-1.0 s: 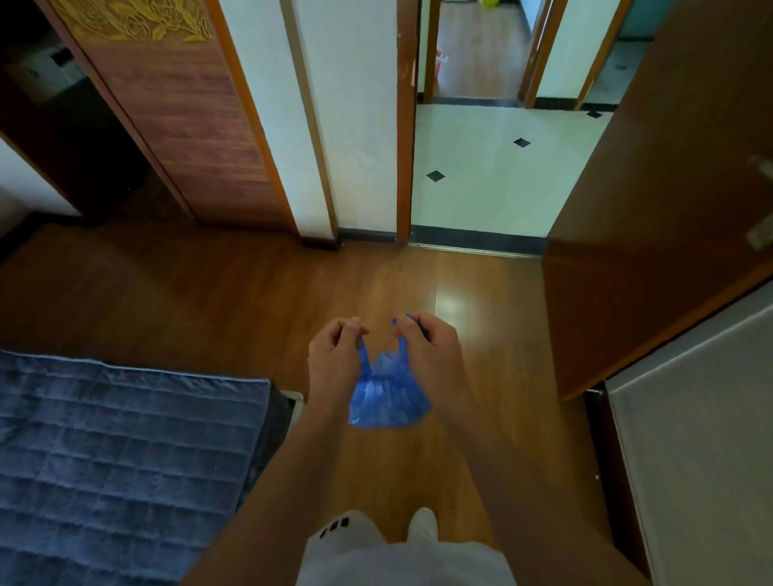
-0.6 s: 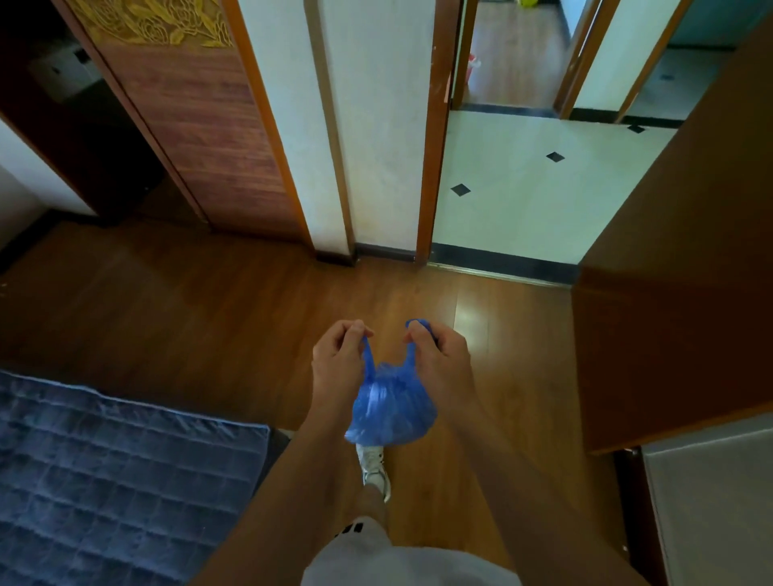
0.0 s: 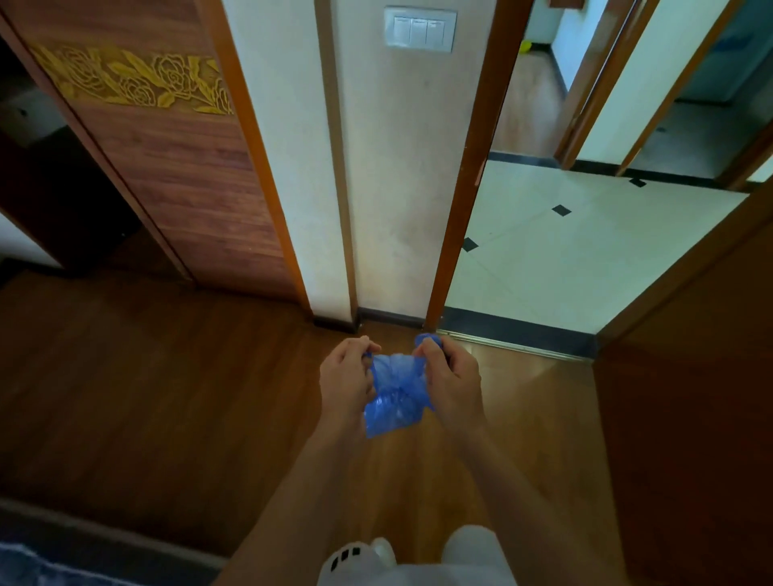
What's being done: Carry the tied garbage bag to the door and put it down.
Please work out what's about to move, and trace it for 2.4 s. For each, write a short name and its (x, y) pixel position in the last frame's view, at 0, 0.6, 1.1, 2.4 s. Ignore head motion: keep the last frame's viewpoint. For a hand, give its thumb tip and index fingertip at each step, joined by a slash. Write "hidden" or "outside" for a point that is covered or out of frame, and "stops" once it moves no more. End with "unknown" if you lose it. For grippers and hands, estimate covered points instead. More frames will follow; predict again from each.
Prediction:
blue plastic garbage bag: (395, 394) (381, 261) (384, 188) (385, 276)
left hand: (364, 343)/(378, 353) (355, 212)/(364, 216) (356, 181)/(364, 186) (381, 276)/(373, 267)
right hand: (428, 342)/(415, 345) (397, 205)/(391, 213) (411, 165)/(407, 168) (395, 278)/(400, 273)

